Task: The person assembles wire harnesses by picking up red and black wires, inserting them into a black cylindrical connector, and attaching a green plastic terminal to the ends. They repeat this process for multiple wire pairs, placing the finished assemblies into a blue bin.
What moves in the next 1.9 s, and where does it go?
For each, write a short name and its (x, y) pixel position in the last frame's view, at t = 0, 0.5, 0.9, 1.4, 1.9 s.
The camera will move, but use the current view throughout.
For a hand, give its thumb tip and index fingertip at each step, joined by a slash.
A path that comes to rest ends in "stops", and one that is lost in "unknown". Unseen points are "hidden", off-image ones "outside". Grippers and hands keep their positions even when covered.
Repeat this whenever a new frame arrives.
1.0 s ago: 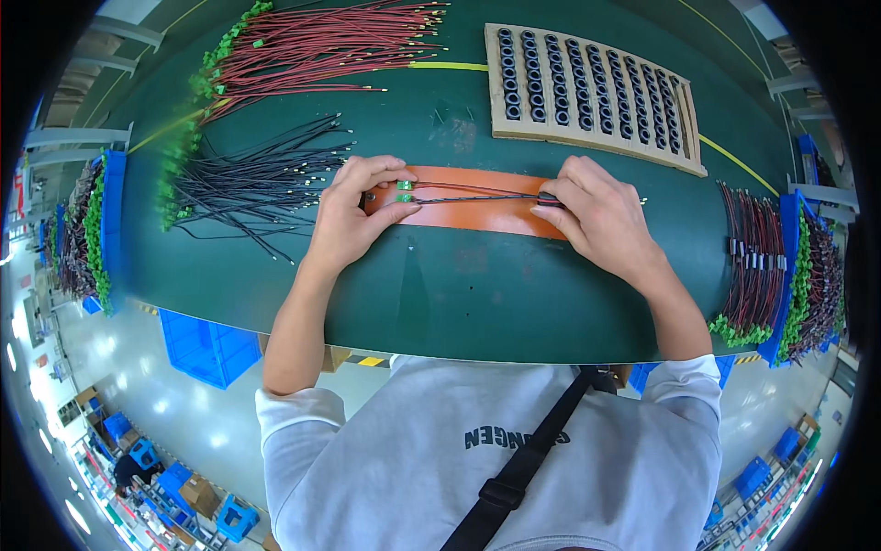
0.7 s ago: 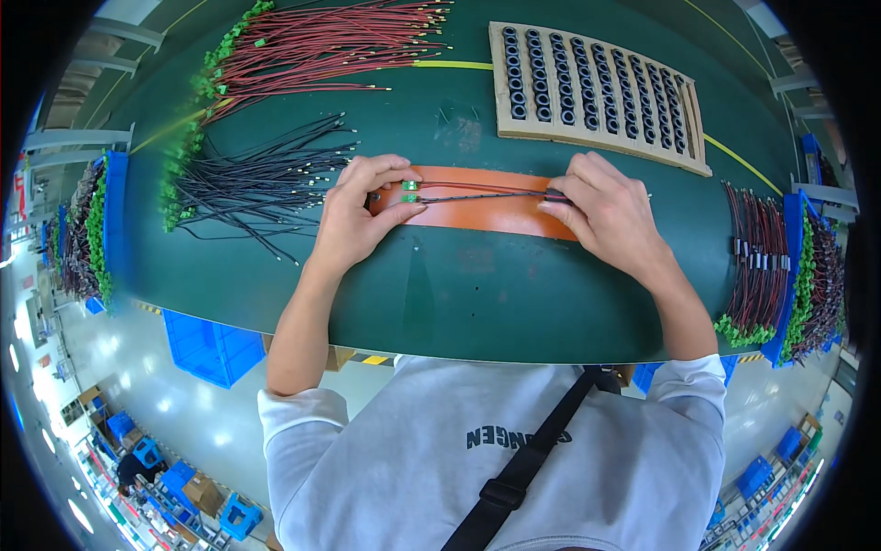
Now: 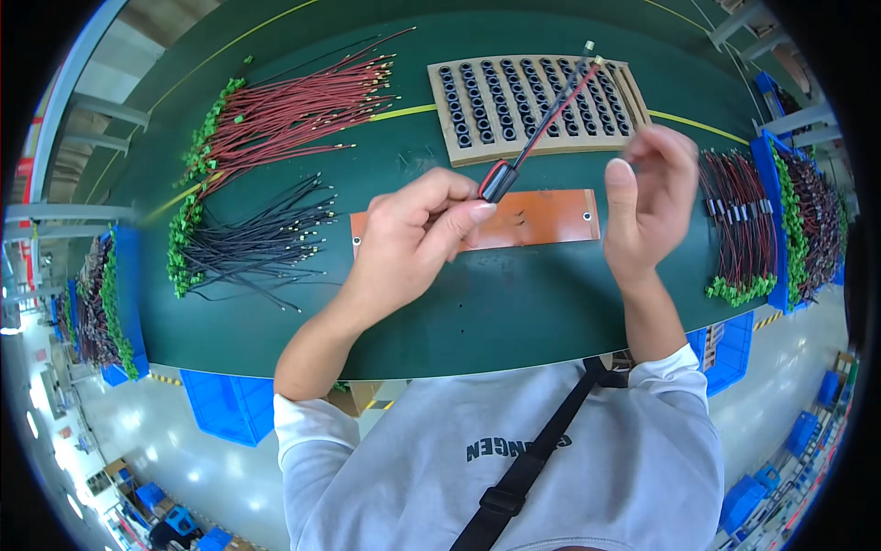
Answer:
red and black wire harness with black cylinder and green terminals: (497, 180) (511, 242) (506, 249) (504, 246) (505, 241)
left hand: (482, 212)/(478, 212) (509, 257)/(506, 249) (505, 257)/(513, 244) stops
right hand: (581, 161)/(604, 119) (521, 199)/(503, 209) (532, 183)/(506, 203) (536, 178)/(510, 198) (540, 178)/(512, 195)

